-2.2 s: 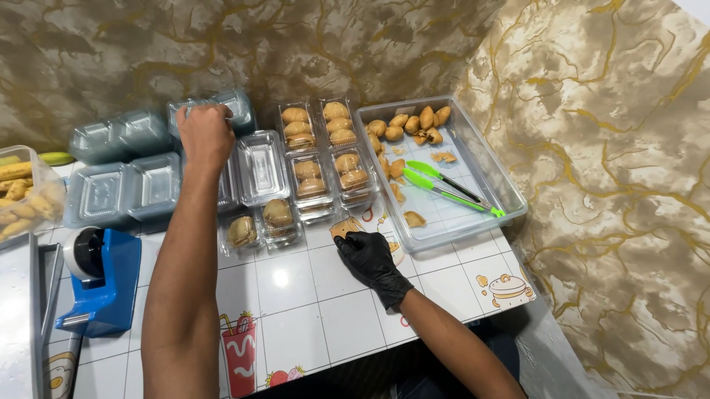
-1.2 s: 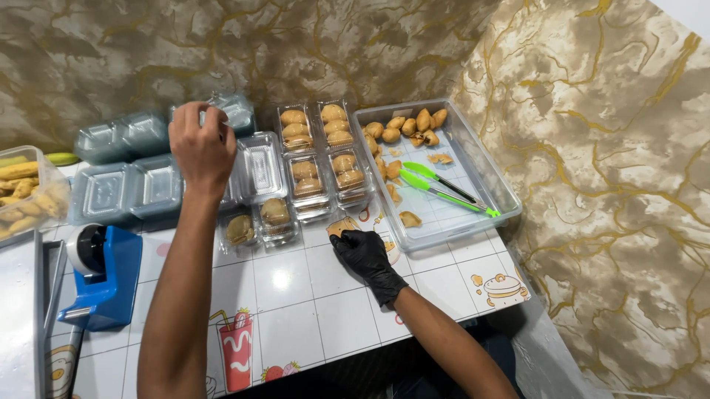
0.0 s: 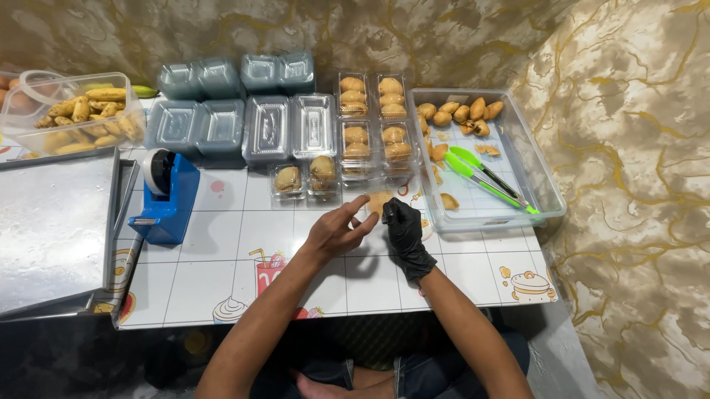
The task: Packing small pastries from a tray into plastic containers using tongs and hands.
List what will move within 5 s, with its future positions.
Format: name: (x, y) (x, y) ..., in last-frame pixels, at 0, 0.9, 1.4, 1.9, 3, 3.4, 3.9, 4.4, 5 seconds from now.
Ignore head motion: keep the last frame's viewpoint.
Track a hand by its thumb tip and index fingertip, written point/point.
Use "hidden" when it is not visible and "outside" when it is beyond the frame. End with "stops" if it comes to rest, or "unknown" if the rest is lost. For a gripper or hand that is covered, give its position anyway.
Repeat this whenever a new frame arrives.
green and steel tongs: (488, 178) (488, 178) (484, 171) (481, 151) (512, 152) (472, 158) (456, 157) (449, 152) (443, 152)
left hand: (353, 217)/(374, 217) (355, 192)/(358, 197) (359, 198)/(363, 205) stops
right hand: (388, 203)/(389, 219) (376, 217)/(388, 225) (479, 186)/(490, 162) (483, 159)/(486, 149) (508, 169)/(502, 156) (464, 167)/(471, 138) (444, 154)/(476, 143) (436, 166)/(470, 138) (445, 162)/(455, 142)

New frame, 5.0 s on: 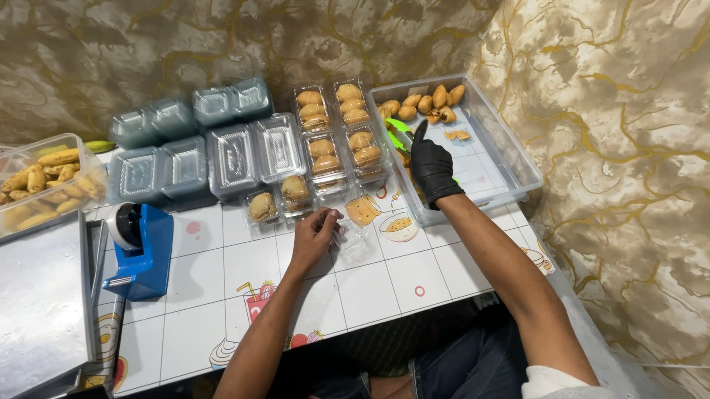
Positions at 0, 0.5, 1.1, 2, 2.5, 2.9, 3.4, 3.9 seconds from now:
green and steel tongs: (414, 146) (420, 148) (448, 150) (431, 246) (434, 243) (438, 239) (421, 238) (458, 161)
small golden pastry: (385, 119) (385, 119) (396, 118) (357, 227) (357, 231) (354, 232) (351, 229) (360, 226)
left hand: (334, 212)/(342, 217) (333, 211)/(342, 216) (334, 214)/(344, 220) (336, 214)/(353, 212) (339, 214)/(356, 212) (340, 215)/(356, 213) (338, 218)/(355, 212) (338, 232)/(347, 203)
right hand: (417, 156)/(423, 135) (418, 157)/(423, 132) (446, 166)/(452, 136) (444, 265)/(426, 231) (447, 246)/(418, 227) (451, 246)/(439, 222) (434, 257)/(439, 237) (467, 182)/(465, 164)

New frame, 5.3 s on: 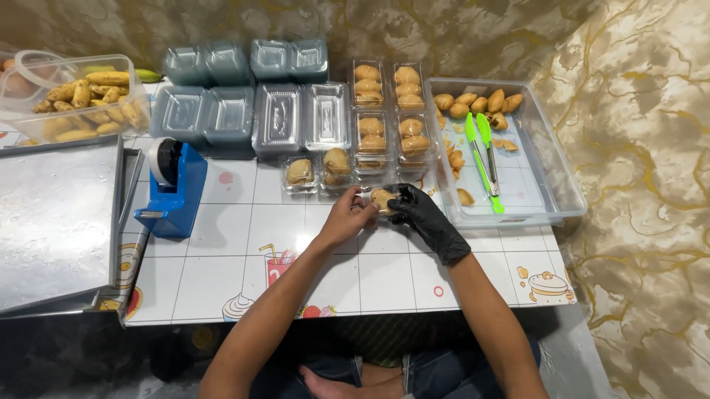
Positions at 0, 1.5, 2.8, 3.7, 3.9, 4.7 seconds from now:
left hand: (379, 207)/(371, 193) (398, 239)/(417, 222) (163, 182)/(165, 208) (135, 197)/(140, 202) (133, 207)/(140, 211) (145, 234)/(152, 229)

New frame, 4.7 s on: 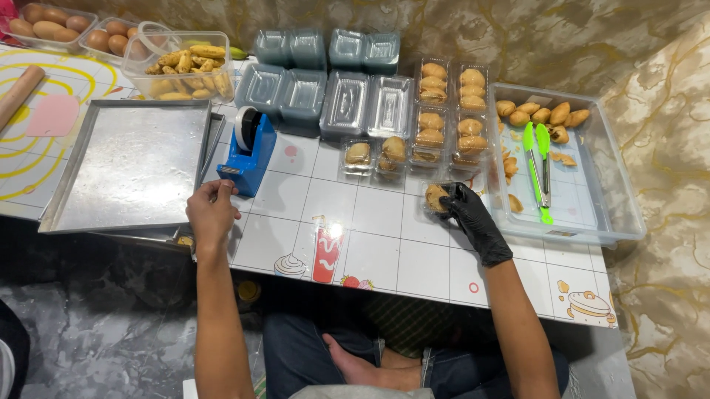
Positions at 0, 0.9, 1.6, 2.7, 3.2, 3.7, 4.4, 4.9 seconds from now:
small clear plastic clamshell container: (437, 198) (442, 198) (435, 203) (423, 203) (413, 200) (415, 198) (416, 204) (418, 209)
small golden pastry: (437, 197) (442, 198) (435, 203) (424, 204) (414, 201) (416, 198) (418, 204) (419, 209)
left hand: (225, 187)/(230, 185) (429, 203)/(424, 174) (430, 205)/(432, 176) (418, 212)/(415, 178) (414, 212)/(415, 187) (422, 214)/(417, 185) (429, 217)/(425, 188) (431, 222)/(430, 198)
right hand: (438, 197)/(439, 189) (444, 194)/(446, 179) (433, 198)/(434, 185) (454, 190)/(458, 190) (445, 208)/(449, 211) (450, 213)/(446, 215) (443, 214)/(442, 215) (437, 214)/(436, 214)

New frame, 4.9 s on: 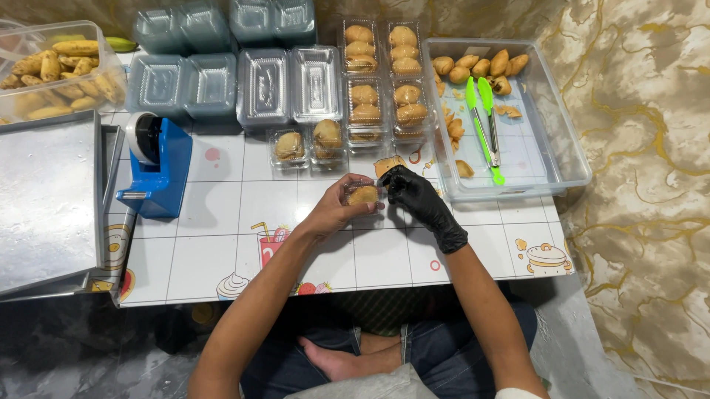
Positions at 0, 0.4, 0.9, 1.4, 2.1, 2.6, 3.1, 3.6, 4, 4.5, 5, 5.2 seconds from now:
left hand: (377, 211)/(373, 183) (377, 211)/(374, 184) (378, 214)/(376, 187) (377, 212)/(374, 185) (375, 206)/(367, 179) (377, 204)/(366, 181) (376, 201)/(362, 179) (373, 197)/(356, 176) (375, 197)/(357, 177) (374, 197)/(359, 179) (376, 200)/(361, 179) (372, 193)/(365, 181)
right hand: (385, 197)/(384, 197) (392, 195)/(393, 198) (386, 197)/(386, 201) (377, 201)/(384, 197) (379, 191)/(382, 188) (378, 193)/(380, 190) (388, 177)/(388, 173) (383, 184)/(388, 168) (380, 186)/(385, 171) (384, 184)/(387, 173) (378, 191)/(378, 199) (384, 186)/(385, 195)

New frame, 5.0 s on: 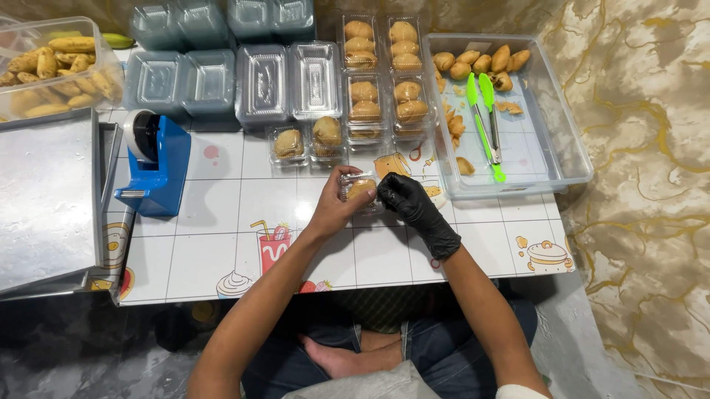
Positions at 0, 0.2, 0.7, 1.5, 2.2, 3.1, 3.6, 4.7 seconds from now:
small clear plastic clamshell container: (361, 191) (366, 187) (364, 186) (351, 174) (269, 139) (279, 132) (282, 130) (283, 141)
small golden pastry: (362, 191) (368, 186) (366, 185) (353, 173) (276, 137) (282, 128) (284, 128) (283, 141)
left hand: (375, 196)/(360, 175) (372, 189)/(365, 177) (372, 189)/(366, 176) (356, 177)/(350, 168) (265, 129)/(262, 136) (269, 124)/(255, 118) (276, 124)/(253, 114) (250, 140)/(252, 145)
right hand: (378, 188)/(378, 195) (384, 182)/(385, 191) (384, 183)/(383, 191) (382, 189)/(373, 180) (389, 177)/(382, 168) (386, 181)/(379, 173) stops

